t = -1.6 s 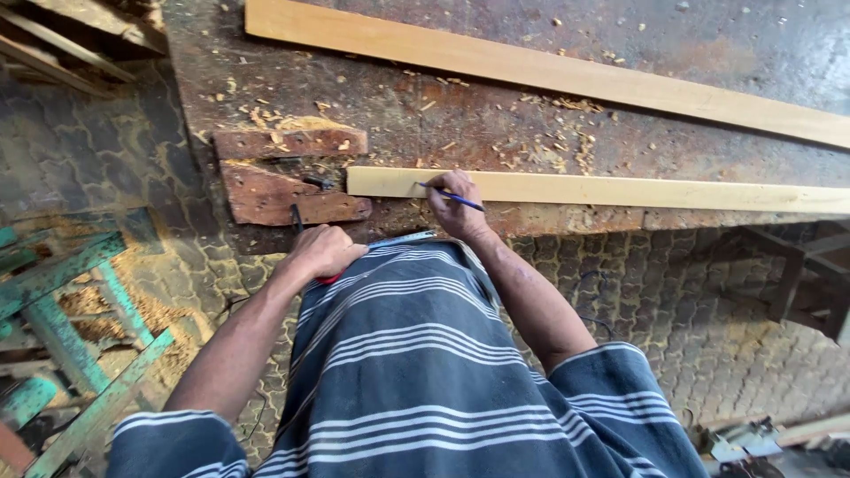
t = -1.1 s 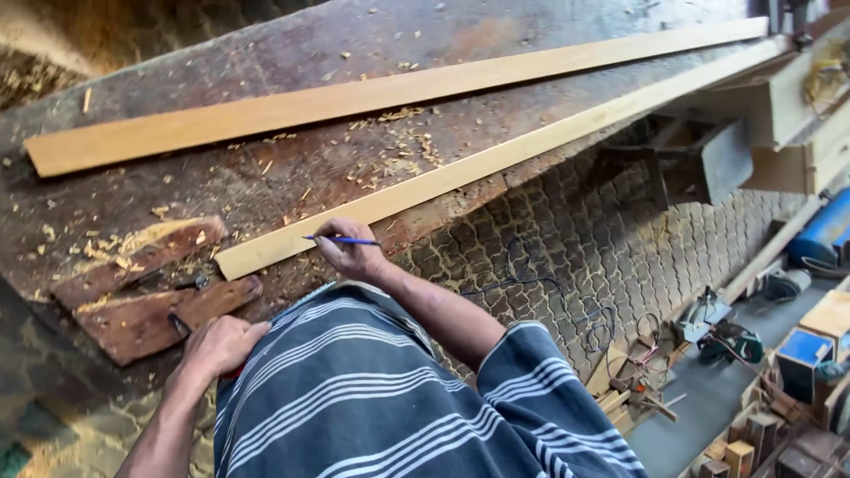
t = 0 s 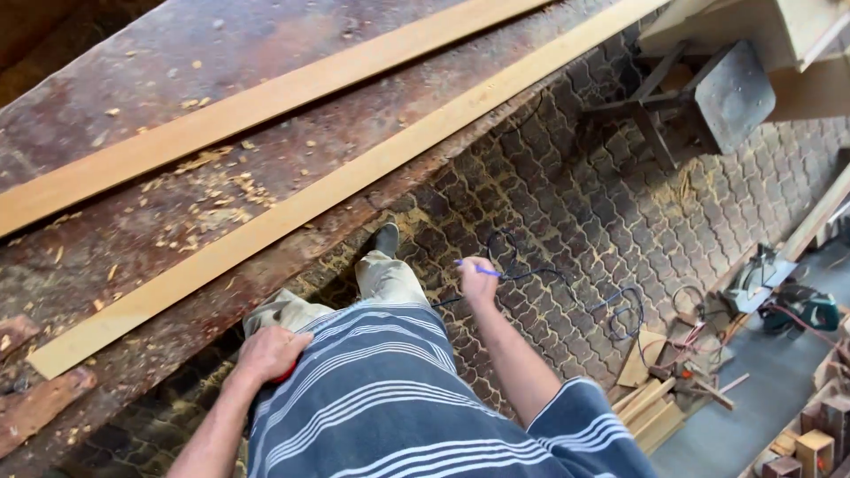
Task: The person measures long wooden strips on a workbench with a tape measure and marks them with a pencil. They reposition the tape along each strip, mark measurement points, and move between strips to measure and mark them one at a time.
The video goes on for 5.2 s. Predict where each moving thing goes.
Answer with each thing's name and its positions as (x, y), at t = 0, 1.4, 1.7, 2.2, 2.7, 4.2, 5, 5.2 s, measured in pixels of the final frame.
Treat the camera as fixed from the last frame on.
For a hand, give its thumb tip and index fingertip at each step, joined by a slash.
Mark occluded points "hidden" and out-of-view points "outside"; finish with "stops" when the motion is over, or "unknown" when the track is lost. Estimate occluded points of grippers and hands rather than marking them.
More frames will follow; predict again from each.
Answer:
blue pencil: (479, 270) (489, 128) (495, 121) (508, 135) (399, 233) (432, 218) (481, 159) (481, 157)
red tape measure: (284, 370) (422, 333) (433, 327) (415, 331) (305, 334) (295, 292) (397, 215) (400, 211)
left hand: (309, 337)/(293, 358) (410, 301)/(415, 328) (421, 294)/(425, 312) (409, 294)/(414, 323) (312, 293)/(304, 320) (313, 256)/(301, 281) (413, 182)/(401, 207) (415, 178)/(400, 206)
right hand: (467, 260)/(464, 260) (464, 132)/(461, 130) (468, 127)/(467, 125) (480, 137)/(478, 134) (386, 236)/(373, 221) (415, 200)/(411, 196) (467, 142)/(465, 144) (466, 143)/(465, 145)

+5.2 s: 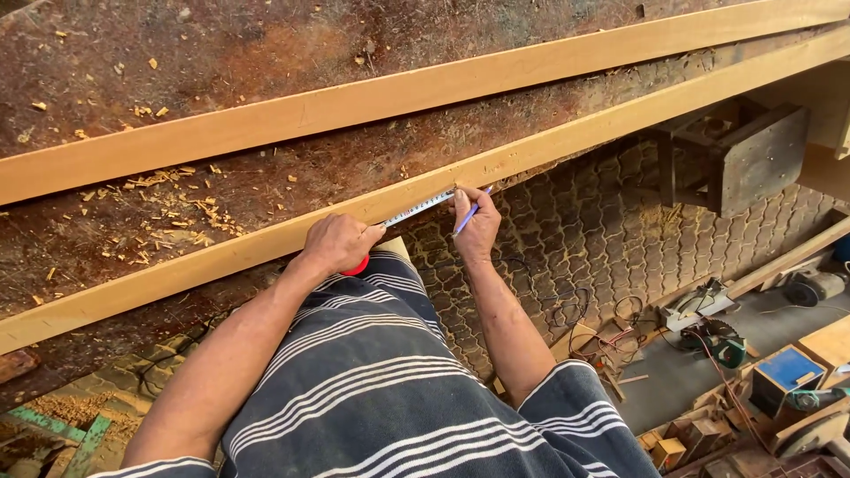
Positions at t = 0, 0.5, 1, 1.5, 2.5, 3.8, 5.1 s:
blue pencil: (470, 214) (466, 208) (481, 194) (490, 191) (487, 186) (483, 193) (479, 194)
red tape measure: (355, 263) (358, 262) (177, 328) (55, 347) (74, 341) (70, 345) (63, 342)
left hand: (382, 229)/(358, 252) (384, 230)/(363, 247) (201, 300)/(188, 311) (62, 317)/(65, 333) (63, 306)/(69, 324) (67, 308)/(64, 322) (63, 305)/(64, 318)
right hand: (459, 192)/(458, 191) (455, 185)/(456, 187) (470, 170)/(471, 172) (478, 167)/(477, 171) (472, 166)/(472, 168) (467, 172)/(468, 174) (462, 174)/(461, 177)

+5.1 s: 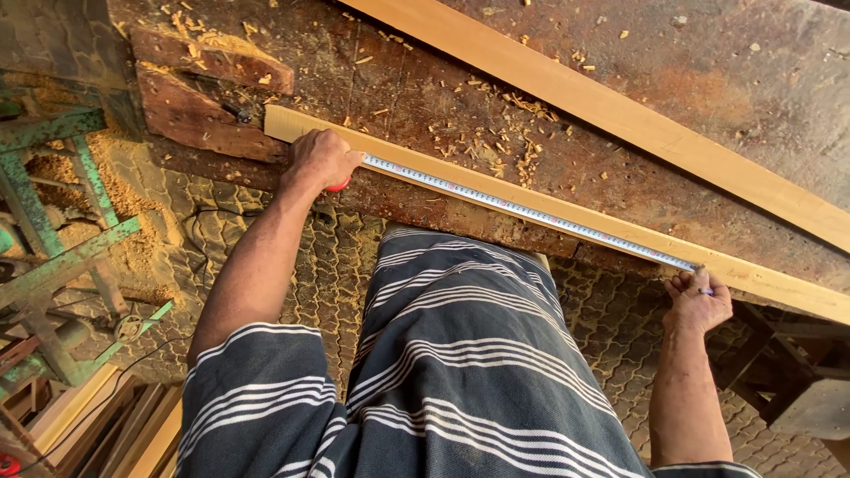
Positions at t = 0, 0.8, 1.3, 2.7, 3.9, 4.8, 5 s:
blue pencil: (708, 292) (696, 285) (700, 283) (615, 313) (578, 229) stops
red tape measure: (336, 182) (326, 172) (324, 175) (325, 168) (316, 168) stops
left hand: (363, 157)/(348, 165) (354, 150)/(334, 161) (353, 152)/(338, 151) (355, 149)/(340, 147) (348, 149)/(331, 144) stops
right hand: (705, 269)/(698, 270) (695, 263)/(691, 264) (697, 259)/(693, 259) (585, 288)/(584, 281) (549, 212)/(549, 207) stops

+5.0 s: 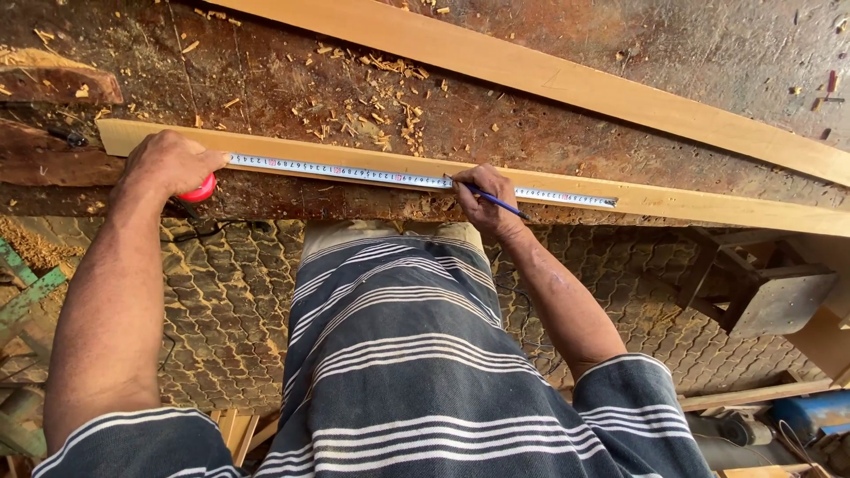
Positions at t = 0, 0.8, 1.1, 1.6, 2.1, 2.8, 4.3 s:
blue pencil: (489, 198) (545, 261) (620, 226) (504, 216) (484, 213) (487, 211) (527, 249)
red tape measure: (197, 187) (206, 180) (218, 181) (324, 205) (331, 200) (337, 196) (331, 193)
left hand: (228, 158)/(213, 156) (236, 149)/(222, 149) (245, 152)/(230, 161) (350, 179)/(333, 188) (357, 171)/(329, 191) (360, 168)/(332, 188) (363, 164)/(333, 172)
right hand: (457, 185)/(459, 181) (539, 218)/(535, 207) (621, 205)/(629, 205) (504, 188)/(507, 188) (483, 187)/(488, 188) (486, 186)/(492, 187) (522, 216)/(525, 203)

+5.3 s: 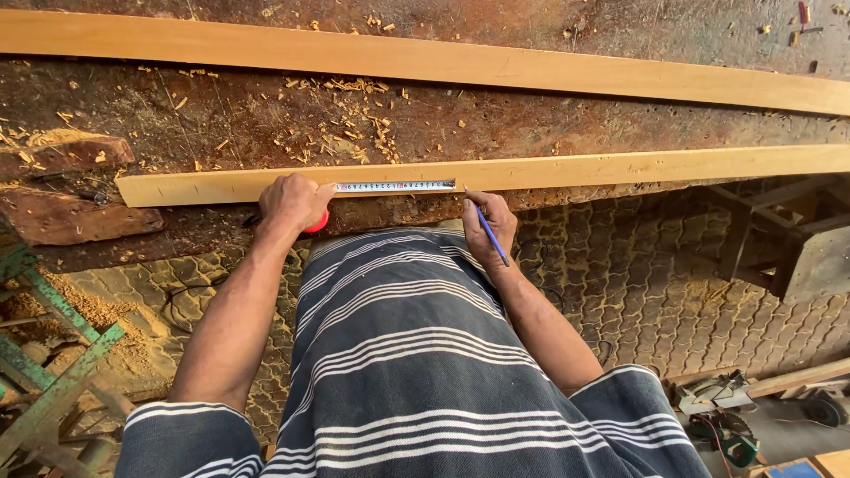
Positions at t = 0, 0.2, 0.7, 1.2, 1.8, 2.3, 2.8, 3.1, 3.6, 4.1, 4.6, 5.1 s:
blue pencil: (489, 232) (486, 230) (477, 228) (476, 223) (478, 224) (481, 251) (442, 210) (437, 202) (431, 199) (431, 199) (430, 200) (440, 199)
red tape measure: (316, 219) (316, 218) (318, 218) (319, 219) (322, 219) (322, 219) (322, 219) (318, 218) (318, 218) (318, 217) (326, 263) (315, 270)
left hand: (335, 189)/(313, 210) (336, 189)/(313, 210) (338, 188)/(315, 211) (339, 190)/(317, 213) (341, 190)/(318, 209) (342, 189)/(320, 211) (342, 189)/(318, 203) (340, 187)/(317, 206) (341, 187)/(316, 202) (340, 186)/(316, 202) (358, 240)/(332, 255) (348, 251)/(320, 264)
right hand: (470, 200)/(471, 192) (464, 200)/(466, 193) (459, 199)/(463, 195) (461, 193)/(462, 192) (463, 195)/(465, 194) (458, 224)/(462, 222) (415, 193)/(415, 190) (406, 189)/(405, 186) (402, 188)/(399, 184) (402, 187)/(401, 184) (403, 186)/(402, 182) (410, 188)/(411, 186)

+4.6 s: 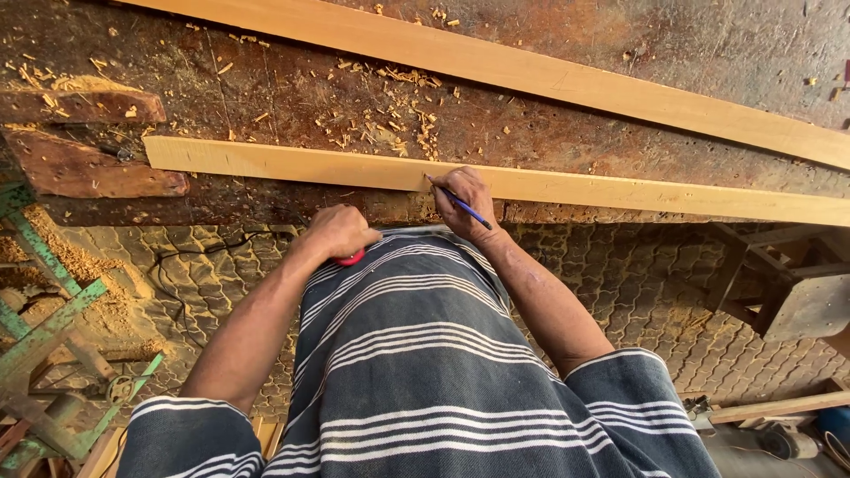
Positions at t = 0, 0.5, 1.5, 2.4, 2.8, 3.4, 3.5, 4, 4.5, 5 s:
blue pencil: (462, 206) (473, 207) (526, 325) (637, 336) (649, 328) (737, 281) (727, 292) outside outside outside
red tape measure: (349, 255) (337, 261) (421, 167) (421, 167) (421, 167) (421, 167) (421, 167) hidden hidden hidden
long wooden strip: (547, 77) (547, 77) (547, 77) (547, 77) (547, 77) (547, 77) (547, 77) (547, 77) (528, 131) (596, 60)
left hand: (380, 235)/(353, 248) (369, 245)/(339, 254) (464, 176)/(447, 157) (637, 212)/(638, 180) (643, 272)/(627, 262) (591, 293)/(570, 293) (601, 298)/(582, 296) (737, 212)/(730, 197) (728, 165)/(732, 151) outside
right hand: (437, 189)/(437, 185) (445, 192)/(446, 190) (521, 312)/(511, 312) (639, 322)/(626, 319) (631, 319)/(627, 322) (716, 281)/(705, 278) (709, 284)/(702, 283) (849, 234)/outside outside outside

